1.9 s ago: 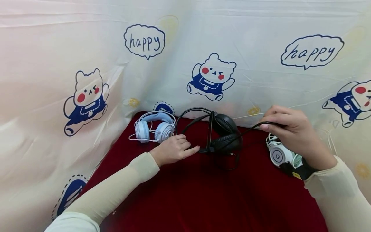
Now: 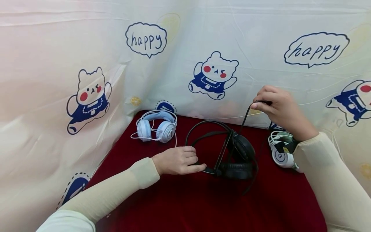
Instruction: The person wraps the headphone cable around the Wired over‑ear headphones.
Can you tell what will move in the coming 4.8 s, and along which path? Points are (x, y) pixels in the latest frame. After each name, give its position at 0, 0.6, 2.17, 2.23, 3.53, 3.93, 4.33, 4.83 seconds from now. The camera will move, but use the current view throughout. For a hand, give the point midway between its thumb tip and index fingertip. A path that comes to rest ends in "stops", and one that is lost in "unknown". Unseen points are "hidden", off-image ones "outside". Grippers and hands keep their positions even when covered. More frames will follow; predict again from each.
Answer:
black wired over-ear headphones: (224, 150) (227, 149) (228, 124) (229, 123) (224, 116) (224, 118) (221, 119) (217, 119)
left hand: (196, 167) (197, 166) (204, 143) (204, 141) (202, 132) (202, 134) (200, 135) (196, 136)
right hand: (248, 107) (240, 110) unknown

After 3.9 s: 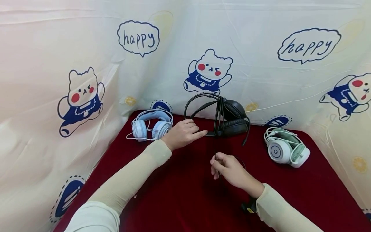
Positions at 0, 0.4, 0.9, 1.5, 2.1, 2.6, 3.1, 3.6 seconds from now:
black wired over-ear headphones: (219, 116) (216, 117) (211, 118) (210, 124) (211, 131) (215, 140) (220, 149) (224, 154)
left hand: (198, 133) (195, 134) (191, 135) (189, 141) (188, 149) (190, 157) (193, 165) (195, 170)
right hand: (206, 163) (217, 158) (231, 150) (238, 136) (244, 122) (245, 109) (243, 101) (239, 99)

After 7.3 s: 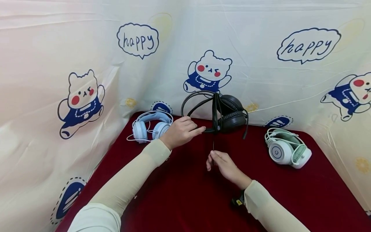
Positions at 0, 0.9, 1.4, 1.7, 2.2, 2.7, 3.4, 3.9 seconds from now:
black wired over-ear headphones: (217, 113) (212, 113) (212, 121) (213, 127) (217, 137) (220, 147) (225, 155) (228, 157)
left hand: (197, 130) (193, 130) (192, 138) (192, 144) (193, 154) (195, 162) (198, 170) (198, 173)
right hand: (205, 158) (215, 172) (230, 159) (236, 148) (241, 134) (238, 126) (234, 124) (231, 129)

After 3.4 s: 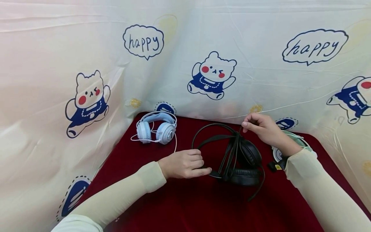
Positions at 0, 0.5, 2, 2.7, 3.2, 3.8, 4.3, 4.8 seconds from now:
black wired over-ear headphones: (230, 156) (232, 159) (230, 160) (227, 156) (225, 154) (225, 153) (226, 151) (225, 147)
left hand: (202, 171) (202, 173) (199, 170) (194, 158) (193, 151) (185, 148) (166, 138) (143, 125)
right hand: (238, 125) (235, 131) (232, 141) (231, 140) (232, 140) (233, 142) (235, 143) (236, 141)

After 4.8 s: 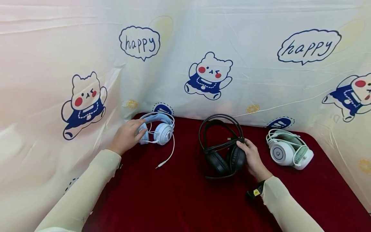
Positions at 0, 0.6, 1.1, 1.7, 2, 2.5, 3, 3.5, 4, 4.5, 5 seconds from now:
black wired over-ear headphones: (223, 146) (226, 141) (225, 138) (225, 137) (225, 137) (228, 137) stops
light blue wired over-ear headphones: (155, 128) (154, 128) (155, 129) (155, 128) (155, 128) (155, 129) (156, 128) (156, 127) (157, 125) (164, 121) (175, 119)
left hand: (141, 126) (135, 121) (135, 120) (133, 119) (134, 119) (134, 119) (138, 122) (138, 122) (135, 118) (142, 114) (150, 111)
right hand: (233, 141) (234, 138) (233, 137) (232, 137) (231, 136) (232, 138) (234, 140) (234, 139) (233, 140) (237, 138) (239, 131)

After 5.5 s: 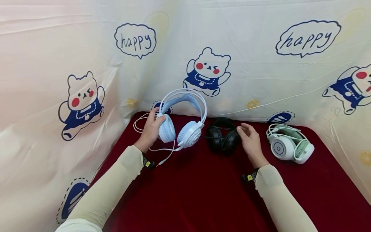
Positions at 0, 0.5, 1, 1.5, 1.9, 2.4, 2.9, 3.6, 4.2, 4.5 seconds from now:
light blue wired over-ear headphones: (182, 119) (192, 117) (199, 116) (202, 116) (204, 116) (206, 116) (209, 121) (211, 137) (215, 148) (216, 145)
left hand: (157, 111) (164, 112) (170, 113) (174, 115) (177, 119) (175, 122) (183, 127) (188, 149) (190, 164) (190, 162)
right hand: (235, 125) (220, 128) (213, 130) (210, 135) (213, 131) (222, 127) (228, 123) (225, 123) (226, 129) (227, 127)

